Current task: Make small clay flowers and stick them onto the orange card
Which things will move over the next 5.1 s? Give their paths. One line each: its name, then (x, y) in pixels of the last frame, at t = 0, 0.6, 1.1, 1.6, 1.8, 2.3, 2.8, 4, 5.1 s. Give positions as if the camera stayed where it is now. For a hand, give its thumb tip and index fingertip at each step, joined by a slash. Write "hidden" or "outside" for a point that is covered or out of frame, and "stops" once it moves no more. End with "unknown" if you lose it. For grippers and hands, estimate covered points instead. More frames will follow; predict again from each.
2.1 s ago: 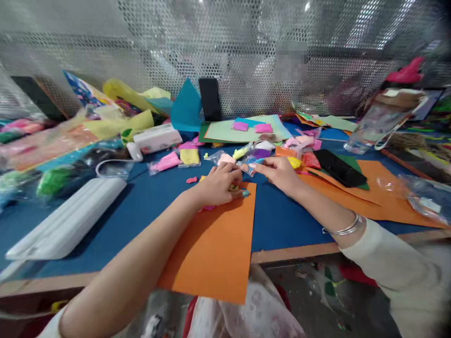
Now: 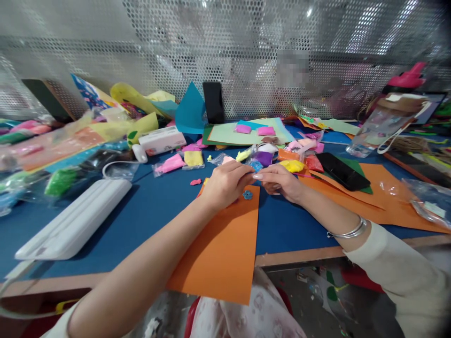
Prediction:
left hand: (252, 173)/(252, 174) (242, 164)/(244, 162) (262, 182)/(251, 183) (259, 183)/(248, 185) (255, 179)/(245, 184) (259, 183)/(252, 195) (258, 176)/(245, 191) (257, 174)/(251, 175) (255, 174)/(251, 174)
right hand: (255, 179)/(260, 184) (254, 170)/(252, 173) (252, 168)/(264, 188) (253, 168)/(255, 198) (251, 170)/(249, 194) (250, 183)/(239, 165) (249, 181)/(255, 190) (259, 162)/(260, 172) (253, 168)/(261, 180)

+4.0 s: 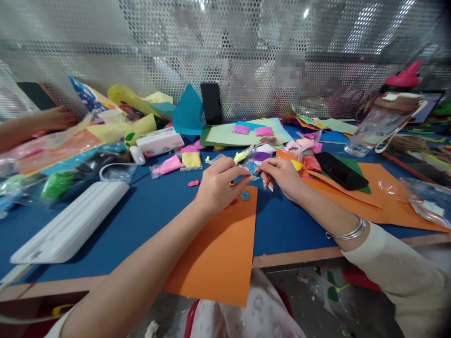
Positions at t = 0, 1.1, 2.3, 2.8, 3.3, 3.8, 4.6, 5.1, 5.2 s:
left hand: (254, 175)/(248, 175) (252, 174)/(248, 175) (246, 181)/(238, 188) (242, 191)/(248, 191) (243, 190)/(249, 193) (243, 187)/(240, 188) (246, 190)/(238, 188) (239, 177)/(245, 175) (237, 179)/(248, 174)
right hand: (257, 163)/(257, 172) (250, 168)/(258, 180) (255, 166)/(256, 177) (253, 166)/(255, 178) (254, 165)/(255, 177) (254, 166)/(255, 178) (252, 168)/(255, 179) (252, 172)/(251, 180) (254, 174)/(249, 177)

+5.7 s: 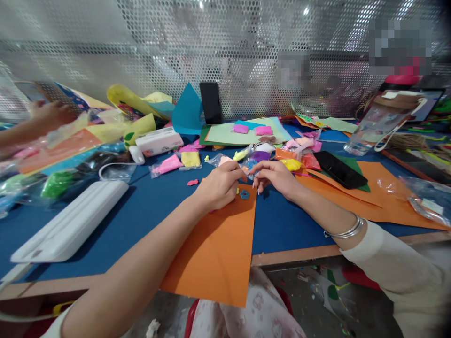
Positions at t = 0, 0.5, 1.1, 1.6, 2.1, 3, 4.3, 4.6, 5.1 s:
left hand: (234, 179)/(245, 181) (238, 171)/(246, 168) (254, 187)/(259, 161) (250, 178)/(258, 165) (250, 177)/(249, 182) (247, 172)/(247, 176) (252, 175)/(254, 176) (242, 169)/(245, 173) (253, 178)/(250, 176)
right hand: (257, 176)/(250, 174) (250, 169)/(252, 175) (244, 180)/(251, 185) (254, 172)/(259, 178) (250, 172)/(259, 186) (252, 162)/(257, 176) (265, 149)/(257, 196) (251, 164)/(250, 183) (250, 168)/(258, 183)

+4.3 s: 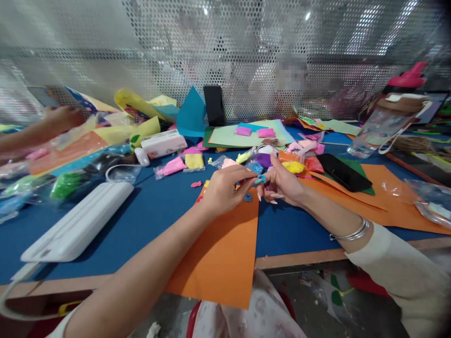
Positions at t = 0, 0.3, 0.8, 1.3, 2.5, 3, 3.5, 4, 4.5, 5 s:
small piece of blue clay: (261, 179) (253, 172) (256, 176) (256, 177) (259, 183) (256, 185) (253, 184) (258, 186) (256, 185) (253, 181)
left hand: (256, 177)/(258, 178) (246, 172)/(249, 175) (257, 180)/(253, 178) (253, 180)/(247, 194) (258, 193)/(245, 197) (263, 188)/(252, 189) (254, 182)/(241, 195) (263, 189)/(244, 197) (262, 187)/(242, 195) (259, 184)/(254, 190)
right hand: (269, 152)/(261, 198) (255, 166)/(254, 185) (254, 171)/(262, 185) (256, 165)/(259, 192) (252, 174)/(262, 191) (252, 179)/(267, 197) (250, 176)/(259, 193) (253, 179)/(267, 190) (249, 176)/(261, 195) (252, 177)/(262, 192)

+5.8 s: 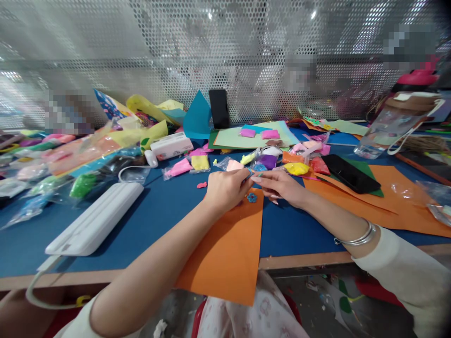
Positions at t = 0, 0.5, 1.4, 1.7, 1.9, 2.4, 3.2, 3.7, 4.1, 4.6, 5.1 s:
small piece of blue clay: (254, 176) (256, 179) (259, 185) (258, 189) (256, 184) (260, 186) (260, 184) (260, 185) (255, 174) (253, 173) (261, 171)
left hand: (252, 175)/(242, 185) (257, 180)/(244, 191) (262, 188)/(245, 196) (266, 191)/(247, 192) (258, 185)/(246, 194) (263, 193)/(250, 200) (257, 184)/(248, 196) (266, 188)/(252, 187) (259, 179)/(247, 184) (249, 173)/(252, 164) (228, 159)/(227, 159)
right hand: (253, 178)/(247, 184) (254, 182)/(258, 194) (254, 179)/(264, 187) (255, 185)/(265, 196) (253, 179)/(261, 195) (258, 180)/(266, 190) (253, 175)/(267, 197) (261, 182)/(274, 192) (264, 179)/(259, 180) (264, 166)/(259, 165) (260, 170)/(268, 181)

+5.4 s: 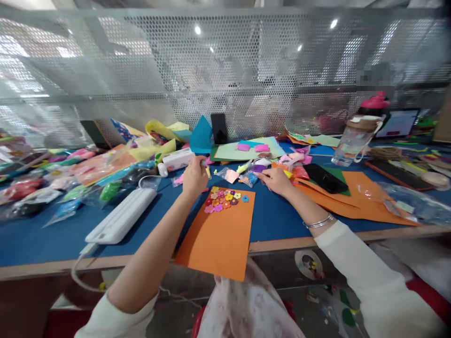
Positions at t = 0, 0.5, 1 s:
orange card with clay flowers: (221, 231) (221, 231) (224, 216)
left hand: (205, 164)/(209, 161) (198, 263)/(201, 227) (225, 237)/(224, 224)
right hand: (256, 174)/(266, 184) (262, 172)/(268, 181) (255, 173)/(256, 180)

